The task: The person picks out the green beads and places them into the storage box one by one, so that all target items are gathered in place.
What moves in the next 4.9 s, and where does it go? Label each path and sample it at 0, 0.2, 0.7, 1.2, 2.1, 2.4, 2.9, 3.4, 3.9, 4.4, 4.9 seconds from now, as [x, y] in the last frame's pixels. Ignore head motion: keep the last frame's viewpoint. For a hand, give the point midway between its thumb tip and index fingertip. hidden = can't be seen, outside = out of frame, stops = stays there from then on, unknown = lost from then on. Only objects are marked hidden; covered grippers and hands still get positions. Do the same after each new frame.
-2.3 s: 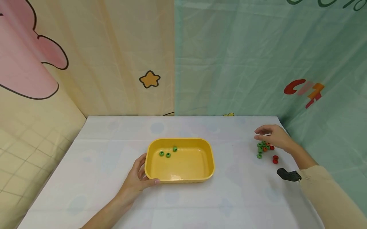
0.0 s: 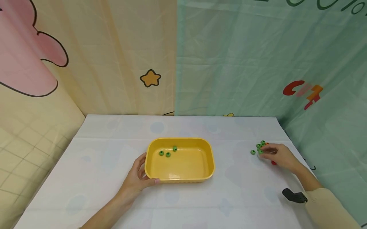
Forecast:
green bead: [260, 152] [259, 150] [251, 146] [241, 143] [226, 141] [221, 140] [212, 137] [200, 136] [185, 134] [173, 137] [168, 149]
right hand: [260, 154] [258, 152] [250, 148] [240, 144] [225, 143] [220, 142] [210, 140] [198, 138] [184, 137] [171, 140] [173, 139]

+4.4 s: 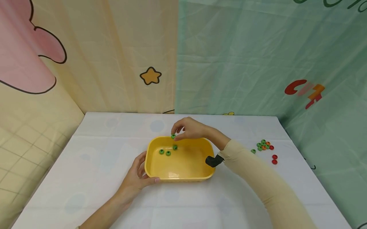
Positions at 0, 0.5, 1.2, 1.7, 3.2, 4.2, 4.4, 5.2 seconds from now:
green bead: [173, 136] [168, 148] stops
green bead: [253, 151] [253, 151] [253, 151] [253, 151] [253, 151] [254, 151] [254, 151] [250, 143]
right hand: [172, 139] [173, 138] [189, 136] [201, 136] [248, 144] [252, 152] [252, 152] [248, 145]

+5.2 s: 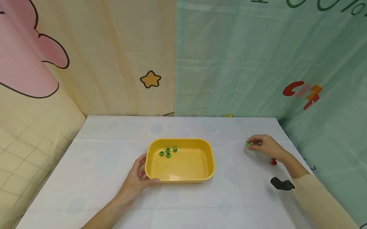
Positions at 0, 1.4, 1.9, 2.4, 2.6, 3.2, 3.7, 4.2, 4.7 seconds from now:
green bead: [248, 144] [218, 138] [203, 136] [189, 137] [185, 137] [175, 177] stops
right hand: [247, 147] [216, 140] [202, 139] [188, 140] [184, 140] [182, 140] [195, 138] [211, 137] [227, 136]

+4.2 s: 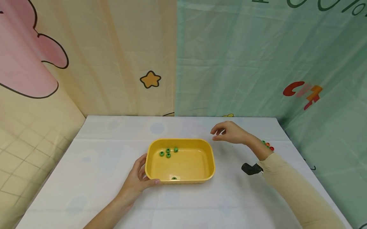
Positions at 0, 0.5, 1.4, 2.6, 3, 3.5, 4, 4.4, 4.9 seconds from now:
green bead: [267, 148] [267, 148] [267, 148] [267, 147] [267, 146] [267, 142] [257, 140] [249, 138] [238, 138]
right hand: [211, 137] [227, 137] [257, 137] [267, 149] [267, 148] [266, 143] [256, 141] [248, 140] [238, 140]

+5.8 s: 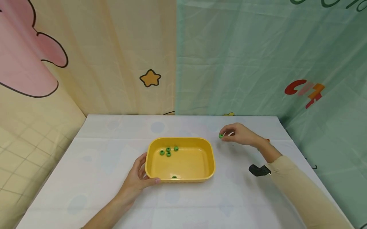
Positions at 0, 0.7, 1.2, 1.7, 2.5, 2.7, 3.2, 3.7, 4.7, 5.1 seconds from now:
green bead: [221, 136] [200, 138] [189, 139] [180, 140] [178, 159] stops
right hand: [220, 138] [199, 140] [188, 141] [179, 143] [183, 141] [188, 140] [203, 137] [217, 134] [248, 127] [260, 129]

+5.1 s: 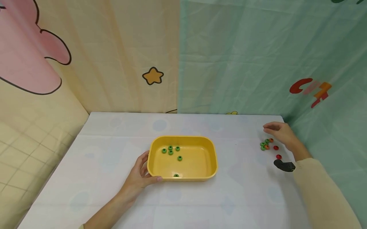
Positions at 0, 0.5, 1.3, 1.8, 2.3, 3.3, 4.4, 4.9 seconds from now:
green bead: [267, 141] [267, 141] [266, 141] [267, 139] [265, 135] [247, 132] [221, 134] [209, 135]
right hand: [264, 128] [269, 134] [266, 141] [266, 140] [264, 136] [245, 133] [221, 136] [208, 137]

